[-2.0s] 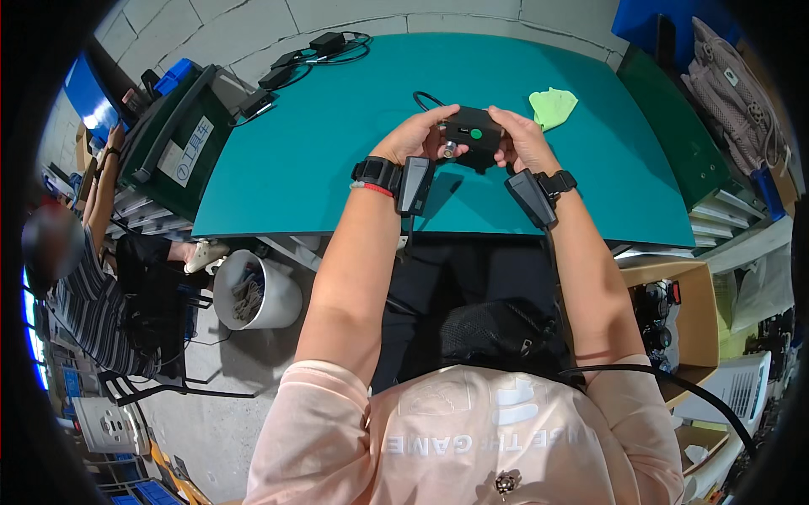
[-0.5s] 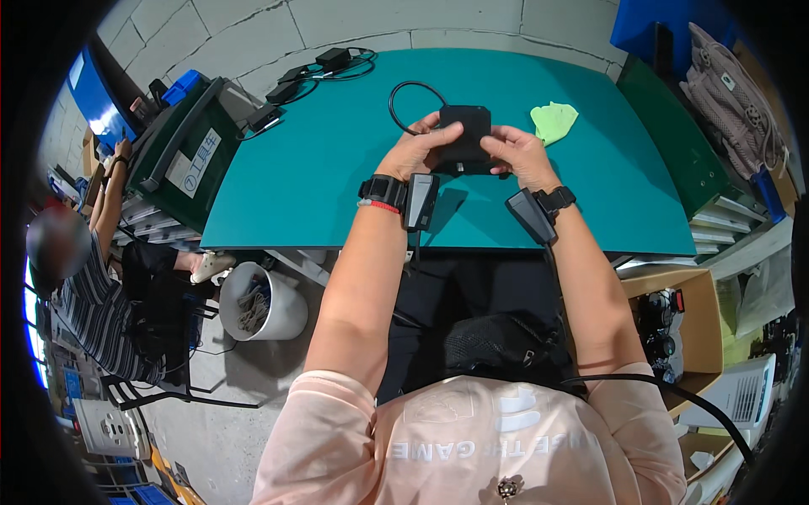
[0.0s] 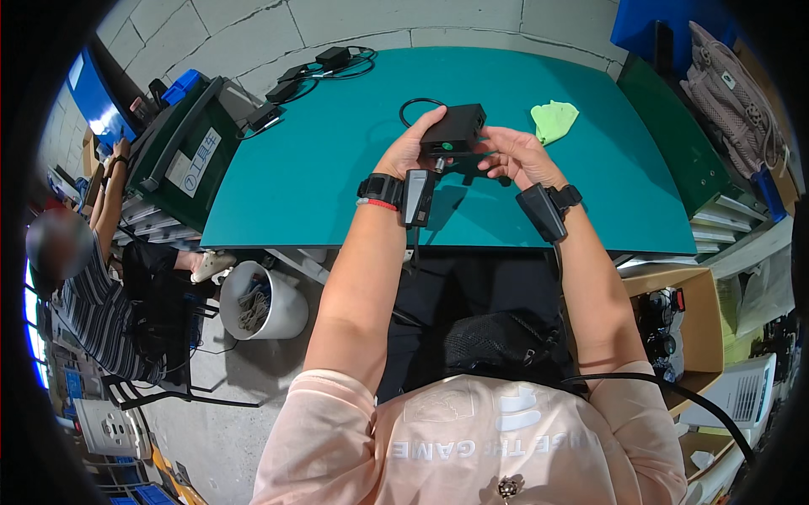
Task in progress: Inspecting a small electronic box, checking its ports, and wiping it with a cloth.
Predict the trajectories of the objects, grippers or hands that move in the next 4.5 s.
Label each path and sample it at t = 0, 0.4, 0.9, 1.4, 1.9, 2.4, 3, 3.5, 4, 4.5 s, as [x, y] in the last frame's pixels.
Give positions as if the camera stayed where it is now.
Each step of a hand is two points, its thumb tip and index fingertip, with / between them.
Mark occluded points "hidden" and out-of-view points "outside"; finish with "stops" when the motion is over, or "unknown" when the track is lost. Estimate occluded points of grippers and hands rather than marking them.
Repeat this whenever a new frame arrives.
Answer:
small black electronic box with cable: [454, 130] [480, 131] [447, 126] [445, 126] [450, 127] [454, 132] [507, 106] [507, 127] [503, 126] [485, 133]
light green cloth: [554, 120] [554, 120] [554, 120] [533, 110] [497, 123] [549, 139] stops
left hand: [442, 106]/[455, 121] [442, 104]/[465, 120] [433, 109]/[454, 113] [428, 113]/[451, 115] [432, 115]/[454, 119] [429, 102]/[460, 122] [467, 132]/[474, 127] [446, 118]/[442, 111] [456, 122]/[464, 119] [470, 149]/[470, 130]
right hand: [496, 134]/[478, 132] [501, 124]/[489, 123] [518, 123]/[519, 115] [534, 115]/[542, 115] [516, 104]/[514, 98] [476, 143]/[468, 111] [518, 117]/[506, 114] [502, 142]/[500, 124] [495, 144]/[497, 113] [508, 151]/[493, 106]

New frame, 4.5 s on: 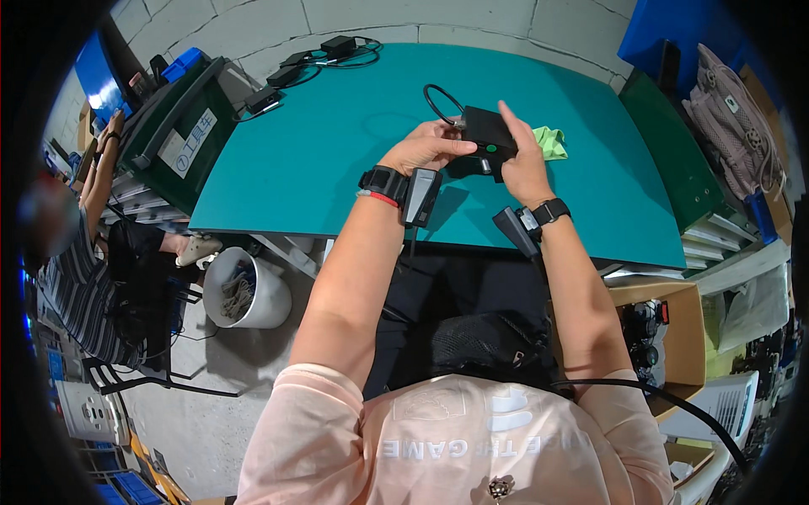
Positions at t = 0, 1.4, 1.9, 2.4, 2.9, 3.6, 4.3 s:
small black electronic box with cable: [488, 134] [670, 344] [603, 348] [599, 351] [606, 377] [597, 379] hidden
left hand: [472, 148]/[472, 129] [422, 101]/[425, 113] [406, 102]/[412, 110] [405, 103]/[412, 110] [407, 105]/[414, 111] [407, 104]/[412, 110] [434, 107]/[439, 112]
right hand: [508, 153]/[499, 107] [683, 340]/[677, 339] [610, 346]/[607, 356] [598, 356]/[602, 365] [608, 378]/[609, 381] [596, 377]/[601, 376] [669, 267]/[668, 258]

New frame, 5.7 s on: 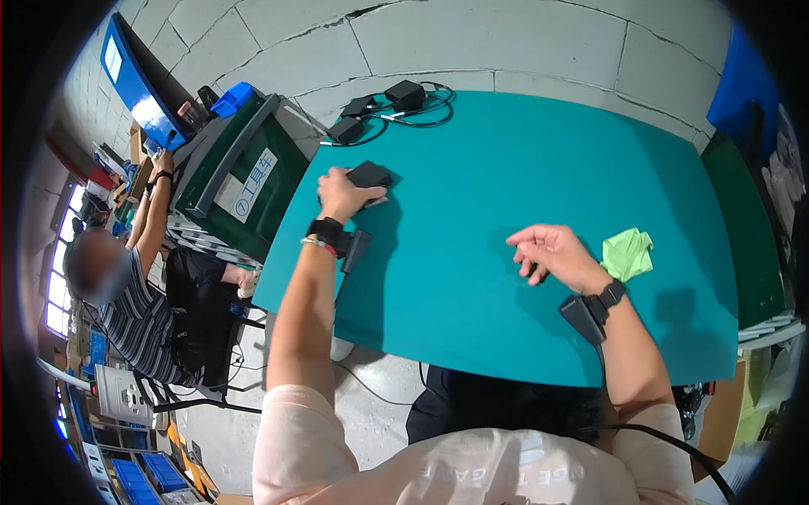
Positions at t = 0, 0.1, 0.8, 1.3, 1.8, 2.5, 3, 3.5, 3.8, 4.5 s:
small black electronic box with cable: [368, 178] [404, 179] [550, 206] [567, 221] [543, 208] [532, 203] [538, 220] [547, 216] stops
light green cloth: [627, 254] [627, 254] [627, 254] [627, 254] [627, 254] [563, 235] [529, 221] [564, 208] [560, 232] [566, 227]
left hand: [382, 194]/[344, 173] [421, 202]/[381, 166] [514, 192]/[525, 185] [537, 209]/[548, 200] [540, 218]/[533, 192] [530, 206]/[525, 182] [547, 219]/[544, 195] [554, 229]/[550, 194] [527, 202]/[533, 201] [534, 203]/[524, 202]
right hand: [522, 245]/[512, 245] [524, 241]/[514, 242] [559, 227]/[556, 203] [596, 211]/[566, 212] [623, 216]/[627, 210] [586, 233]/[573, 218] [548, 228]/[532, 221] [584, 211]/[565, 197] [580, 236]/[561, 216] [584, 235]/[569, 219]

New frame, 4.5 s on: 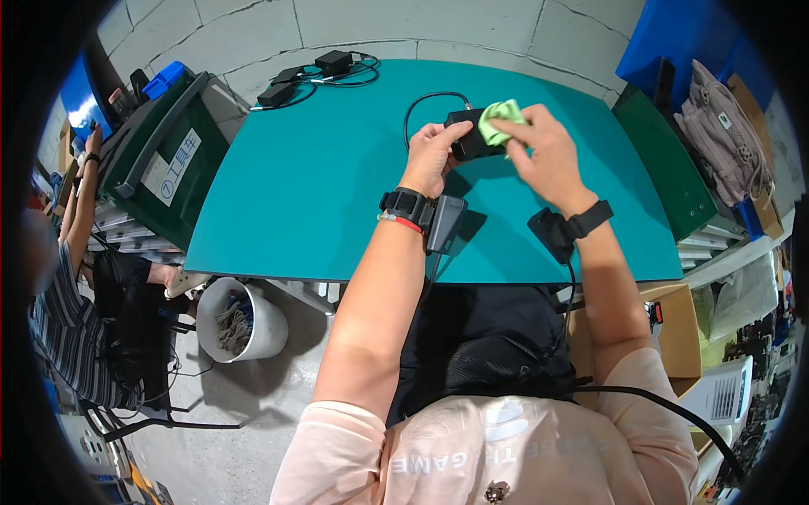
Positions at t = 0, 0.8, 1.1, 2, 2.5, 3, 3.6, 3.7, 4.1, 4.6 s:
small black electronic box with cable: [474, 134] [486, 152] [483, 157] [410, 136] [430, 136] [445, 114] [454, 121] [454, 121] [468, 140] [482, 154]
light green cloth: [501, 122] [569, 155] stops
left hand: [465, 125]/[454, 128] [475, 129]/[480, 135] [481, 139]/[475, 133] [394, 113]/[397, 115] [411, 115]/[415, 117] [432, 112]/[437, 103] [461, 144]/[453, 108] [461, 145]/[453, 108] [455, 129]/[440, 104] [471, 132]/[464, 125]
right hand: [515, 141]/[500, 130] [511, 120]/[501, 133] [536, 133]/[520, 117] [577, 110]/[572, 92] [519, 128]/[520, 107] [511, 141]/[506, 120] [504, 150]/[513, 144] [503, 149]/[513, 145] [502, 153]/[493, 152] [506, 138]/[489, 143]

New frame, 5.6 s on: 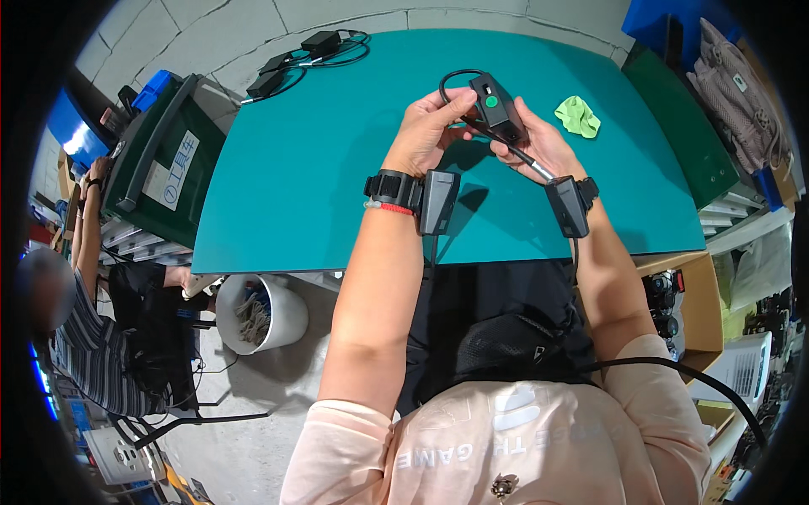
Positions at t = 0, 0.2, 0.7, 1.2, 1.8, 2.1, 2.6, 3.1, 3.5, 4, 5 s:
small black electronic box with cable: [498, 109] [495, 110] [501, 117] [471, 114] [698, 187] [676, 318] [628, 363] [630, 378] hidden hidden hidden
left hand: [468, 93]/[473, 96] [471, 97]/[473, 98] [483, 105]/[481, 107] [453, 99]/[450, 99] [424, 100]/[427, 107] [409, 100]/[413, 105] [395, 101]/[401, 105] [393, 101]/[401, 105] [396, 102]/[403, 103] [425, 107]/[428, 109] [274, 90]/[250, 98]
right hand: [521, 97]/[491, 109] [516, 102]/[484, 110] [513, 105]/[482, 116] [497, 115]/[479, 111] [712, 215]/[709, 194] [682, 324]/[683, 319] [629, 374]/[631, 365] [628, 380]/[632, 376] [631, 379]/[634, 379] [712, 243]/[710, 233] [459, 137]/[444, 145]

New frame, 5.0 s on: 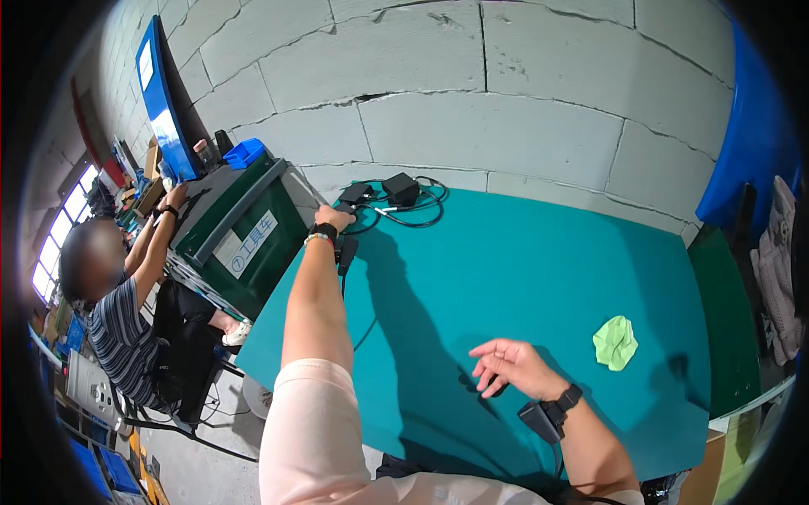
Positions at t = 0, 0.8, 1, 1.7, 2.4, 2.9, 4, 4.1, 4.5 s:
small black electronic box with cable: [343, 211] [378, 219] [434, 245] [497, 295] [507, 280] [523, 278] [502, 295] [497, 295] [482, 300]
left hand: [351, 218]/[328, 215] [400, 225]/[356, 221] [457, 252]/[410, 244] [480, 290]/[483, 275] [477, 271]/[490, 282] [492, 283]/[504, 285] [467, 283]/[490, 289] stops
right hand: [486, 358]/[474, 356] [489, 355]/[476, 353] [489, 352]/[477, 349] [502, 299]/[499, 287] [528, 276]/[518, 273] [546, 262]/[533, 267] [533, 280]/[513, 301] [522, 284]/[512, 294] [504, 303]/[497, 295]

